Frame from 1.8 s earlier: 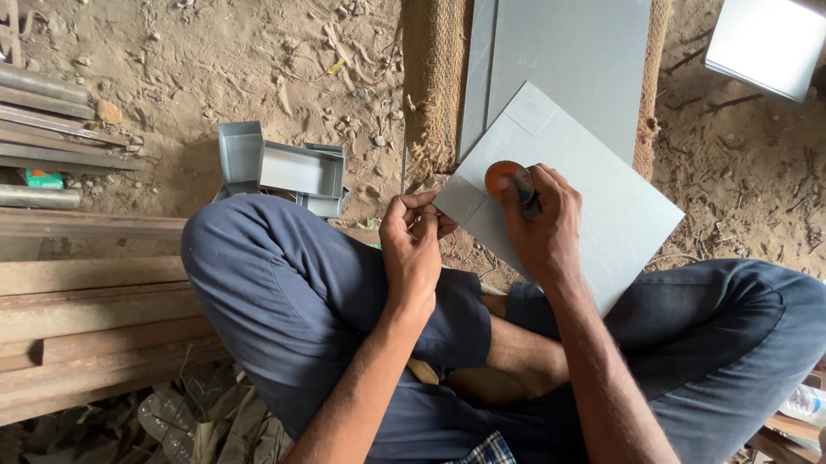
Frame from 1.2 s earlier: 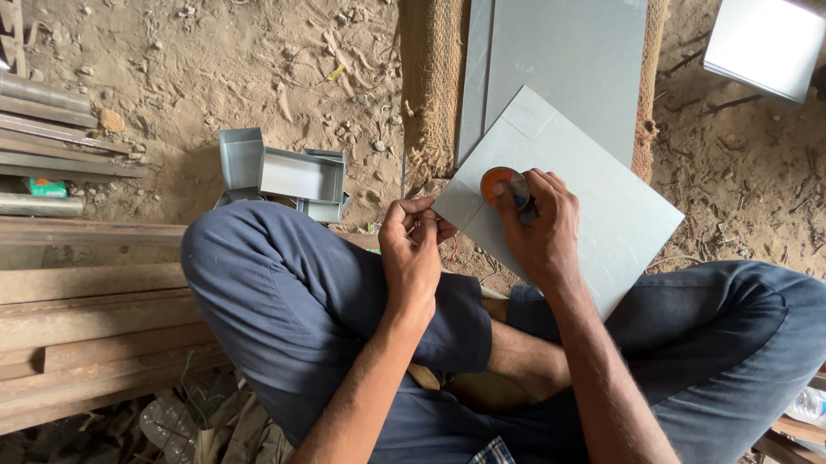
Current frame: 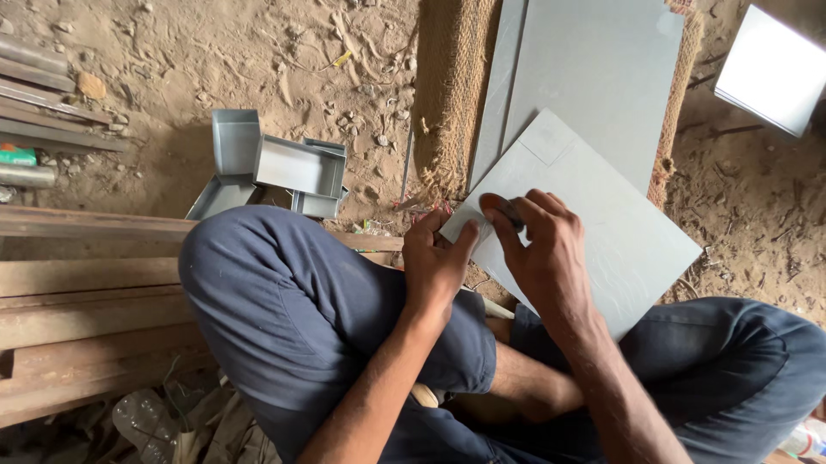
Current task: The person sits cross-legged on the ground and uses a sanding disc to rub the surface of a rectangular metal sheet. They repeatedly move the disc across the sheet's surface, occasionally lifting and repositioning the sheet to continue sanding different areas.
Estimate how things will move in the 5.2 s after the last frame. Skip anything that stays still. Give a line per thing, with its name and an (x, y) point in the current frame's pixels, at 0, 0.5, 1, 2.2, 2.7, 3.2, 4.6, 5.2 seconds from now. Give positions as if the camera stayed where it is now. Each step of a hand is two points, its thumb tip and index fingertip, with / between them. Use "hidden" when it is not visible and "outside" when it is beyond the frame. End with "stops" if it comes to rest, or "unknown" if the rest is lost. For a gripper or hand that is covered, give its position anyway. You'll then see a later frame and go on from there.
orange sanding disc: (496, 208) (507, 215) (502, 214) (483, 206) (509, 214) (524, 228) (577, 248) (574, 246)
left hand: (473, 224)/(471, 230) (477, 223)/(471, 233) (475, 221)/(466, 234) (466, 224)/(464, 229) (476, 226)/(471, 229) (476, 221)/(473, 223) (477, 215)/(475, 214) (477, 214)/(475, 222)
right hand: (488, 213)/(492, 201) (496, 218)/(500, 209) (492, 220)/(490, 206) (474, 215)/(470, 195) (497, 221)/(492, 200) (527, 239)/(522, 222) (575, 254)/(582, 248) (570, 252)/(580, 253)

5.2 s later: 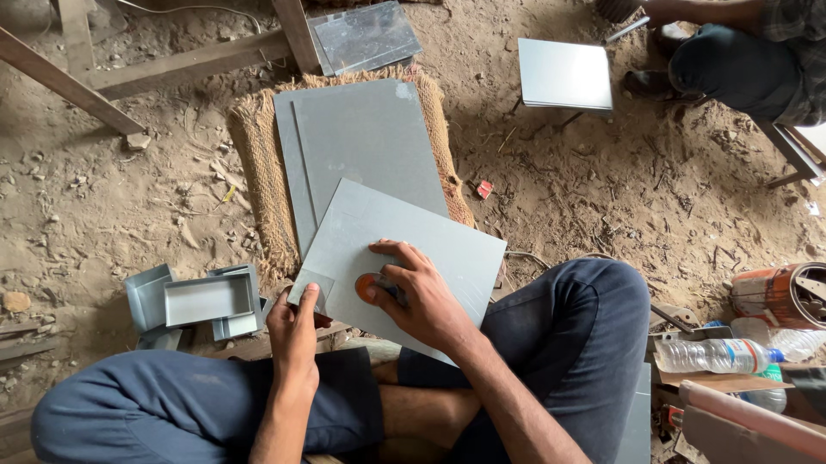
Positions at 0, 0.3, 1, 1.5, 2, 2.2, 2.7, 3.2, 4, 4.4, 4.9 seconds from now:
orange sanding disc: (372, 287) (369, 288) (367, 286) (371, 275) (357, 268) (354, 273) (358, 264) (349, 273) stops
small square metal piece: (311, 291) (310, 290) (311, 289) (286, 294) (262, 309) (269, 308) (281, 306) (289, 301) (286, 298) (284, 299) (293, 300)
left hand: (313, 286)/(318, 292) (312, 287)/(318, 291) (309, 288)/(315, 288) (269, 295)/(277, 291) (247, 313)/(265, 300) (251, 314)/(263, 296) (263, 308)/(270, 301) (274, 302)/(280, 296) (275, 301)/(294, 293) (276, 299)/(296, 287) (284, 301)/(299, 292)
right hand: (366, 295)/(384, 290) (365, 294)/(383, 290) (367, 293)/(380, 285) (370, 277)/(380, 273) (361, 269)/(373, 273) (355, 277)/(371, 280) (360, 268)/(370, 271) (351, 276)/(362, 278) stops

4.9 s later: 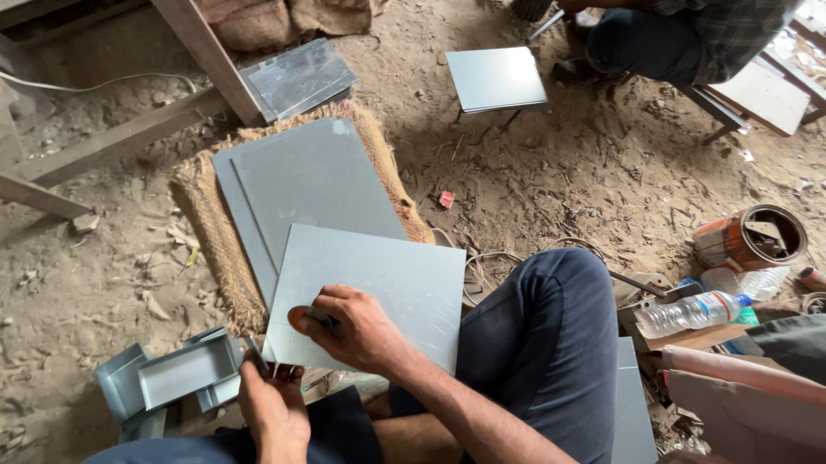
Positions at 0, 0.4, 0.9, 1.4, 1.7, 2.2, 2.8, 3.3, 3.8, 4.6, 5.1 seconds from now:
scored rectangular metal sheet: (368, 303) (368, 302) (370, 306) (374, 305) (378, 304) (388, 305) (351, 268) (329, 271) stops
orange sanding disc: (303, 318) (297, 326) (299, 328) (302, 330) (433, 256) (482, 251) (492, 243) (406, 226) (362, 172) (362, 164) hidden
small square metal piece: (257, 356) (258, 353) (264, 350) (268, 345) (266, 349) (251, 358) (232, 250) (320, 290) (340, 282) (348, 282) (348, 282)
left hand: (247, 359)/(262, 345) (249, 361)/(271, 348) (256, 356)/(280, 348) (249, 361)/(266, 347) (242, 368)/(253, 355) (235, 375)/(254, 356) (214, 260)/(234, 268) (313, 299)/(297, 290) (324, 300)/(323, 292) (322, 311)/(322, 289) (323, 310)/(322, 290)
right hand: (303, 326)/(318, 324) (295, 331)/(309, 327) (299, 332)/(318, 330) (305, 331)/(323, 330) (430, 260)/(432, 249) (487, 247)/(475, 248) (496, 239)/(485, 239) (412, 227)/(415, 205) (370, 188)/(363, 162) (368, 171)/(360, 153) (367, 174)/(357, 144)

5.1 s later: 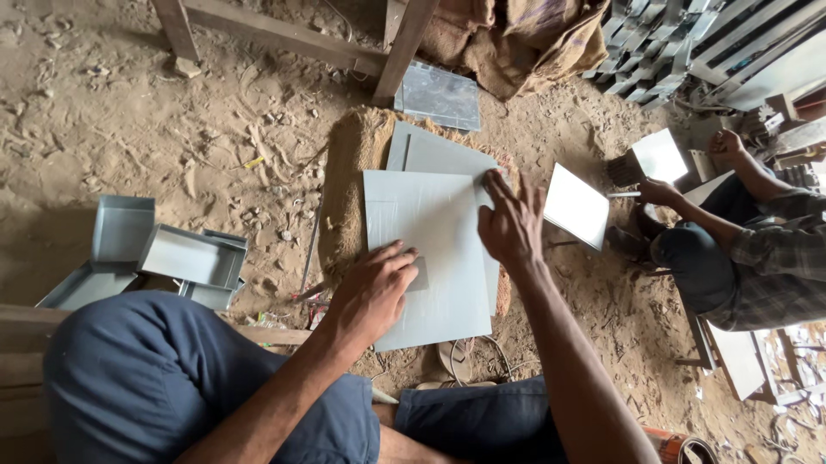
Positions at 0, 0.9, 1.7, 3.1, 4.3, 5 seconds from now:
left hand: (399, 284)/(410, 268) (404, 289)/(415, 266) (407, 289)/(422, 265) (409, 290)/(420, 270) (431, 292)/(435, 256) (429, 292)/(437, 259)
right hand: (493, 200)/(497, 172) (494, 186)/(510, 161) (494, 200)/(499, 164) (497, 195)/(507, 165) (505, 308)/(513, 261) (517, 300)/(511, 267)

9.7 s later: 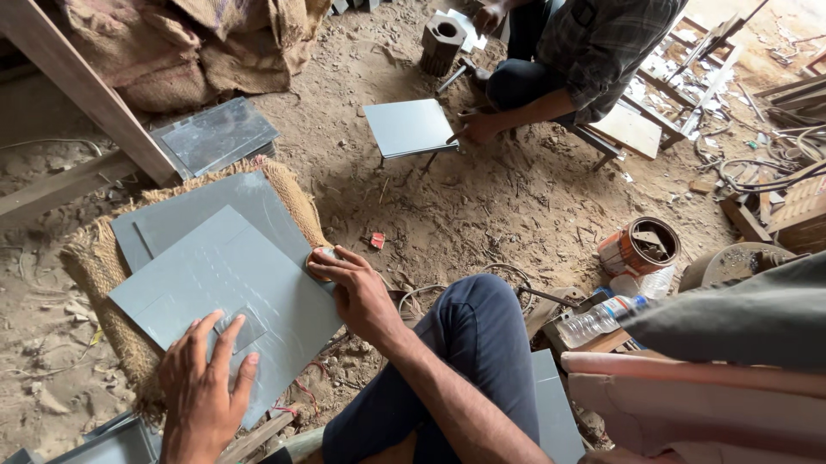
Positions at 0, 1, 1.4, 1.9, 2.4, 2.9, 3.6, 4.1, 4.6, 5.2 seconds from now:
orange sanding disc: (323, 259) (322, 260) (318, 264) (315, 264) (306, 259) (303, 256) (270, 221) (254, 182) (278, 214) (295, 244)
right hand: (341, 290)/(308, 267) (347, 285)/(311, 262) (349, 287)/(309, 265) (340, 293)/(303, 268) (330, 296)/(297, 263) (322, 298)/(293, 260) (289, 262)/(264, 222) (287, 198)/(245, 187) (317, 233)/(271, 218) (324, 267)/(286, 248)

